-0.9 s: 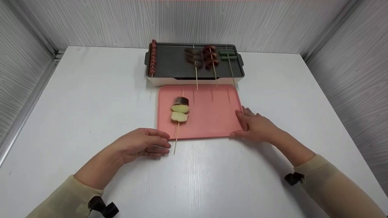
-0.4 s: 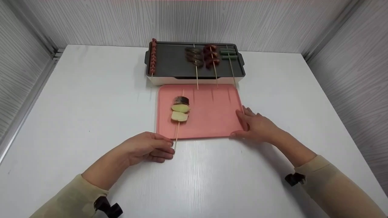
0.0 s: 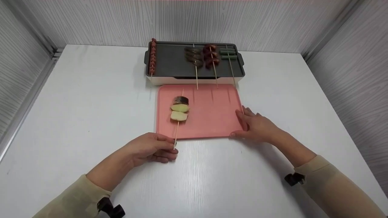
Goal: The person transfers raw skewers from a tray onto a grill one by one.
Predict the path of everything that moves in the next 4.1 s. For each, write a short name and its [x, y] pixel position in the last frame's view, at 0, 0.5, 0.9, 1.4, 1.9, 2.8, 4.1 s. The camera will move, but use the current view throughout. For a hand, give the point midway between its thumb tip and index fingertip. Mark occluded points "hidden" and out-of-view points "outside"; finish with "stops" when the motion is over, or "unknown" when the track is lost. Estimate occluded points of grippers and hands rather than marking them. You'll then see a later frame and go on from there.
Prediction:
skewer with pale vegetable slices: [179, 110] [179, 108] [179, 107] [178, 106] [176, 102] [171, 61] [172, 56]
left hand: [173, 143] [172, 138] [172, 137] [170, 136] [166, 136] [167, 94] [174, 78]

